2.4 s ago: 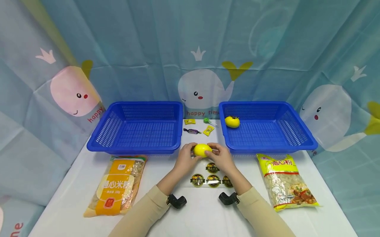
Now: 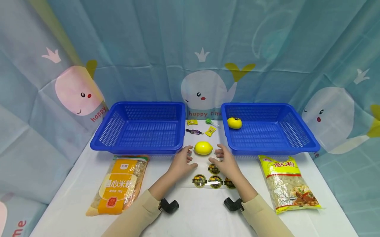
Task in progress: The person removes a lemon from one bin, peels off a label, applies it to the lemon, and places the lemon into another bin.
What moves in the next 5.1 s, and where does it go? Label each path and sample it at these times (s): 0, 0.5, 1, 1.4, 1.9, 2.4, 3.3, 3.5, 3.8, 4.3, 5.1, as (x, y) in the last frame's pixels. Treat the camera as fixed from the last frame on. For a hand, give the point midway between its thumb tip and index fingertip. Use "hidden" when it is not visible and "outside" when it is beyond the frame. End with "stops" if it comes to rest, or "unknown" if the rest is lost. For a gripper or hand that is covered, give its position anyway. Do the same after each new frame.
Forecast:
yellow lemon: (203, 148) (203, 148) (203, 148) (203, 148) (203, 148) (203, 148) (203, 148) (203, 148) (203, 148) (202, 150) (206, 162)
round black and gold sticker: (200, 180) (199, 185) (198, 178) (199, 180) (198, 177) (195, 171) (193, 170) (193, 169) (193, 169) (193, 167) (194, 164)
left hand: (192, 157) (193, 166) (195, 173) (194, 180) (193, 175) (192, 171) (192, 171) (191, 170) (192, 171) (191, 168) (192, 162)
right hand: (209, 153) (206, 173) (204, 166) (203, 168) (204, 169) (202, 167) (199, 162) (200, 155) (196, 147) (199, 148) (200, 160)

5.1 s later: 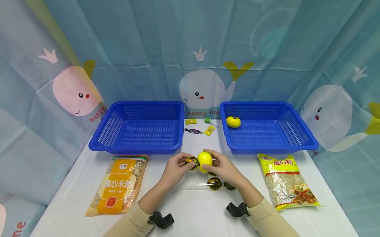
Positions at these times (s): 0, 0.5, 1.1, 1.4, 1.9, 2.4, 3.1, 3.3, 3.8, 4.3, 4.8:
round black and gold sticker: (193, 163) (194, 163) (195, 163) (197, 165) (201, 163) (202, 165) (204, 164) stops
left hand: (191, 162) (192, 162) (194, 162) (195, 164) (196, 167) (198, 169) stops

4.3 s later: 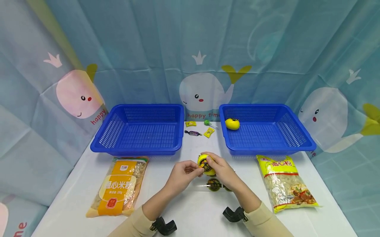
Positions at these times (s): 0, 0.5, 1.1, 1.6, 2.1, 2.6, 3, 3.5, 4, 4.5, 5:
round black and gold sticker: (205, 165) (206, 164) (206, 163) (205, 163) (204, 162) (206, 161) (205, 161) (204, 155) (202, 160) stops
left hand: (199, 172) (198, 172) (199, 172) (198, 172) (198, 164) (197, 167) (195, 167) (195, 155) (197, 157) (194, 160) (194, 157)
right hand: (200, 157) (198, 159) (199, 157) (201, 154) (202, 152) (203, 152) (202, 152) (205, 151) (201, 155) (202, 156) (206, 154)

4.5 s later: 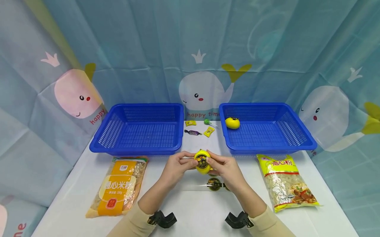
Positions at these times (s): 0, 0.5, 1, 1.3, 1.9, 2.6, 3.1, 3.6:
yellow lemon: (203, 162) (206, 161) (211, 163) (211, 162) (213, 161) (224, 146) (236, 138) (274, 137)
round black and gold sticker: (202, 161) (204, 159) (209, 164) (210, 162) (213, 161) (223, 144) (237, 135) hidden
left hand: (194, 160) (195, 157) (205, 161) (205, 159) (207, 157) (220, 143) (229, 136) unknown
right hand: (203, 156) (206, 154) (223, 148) (256, 137) (305, 132) (306, 139) (307, 139) unknown

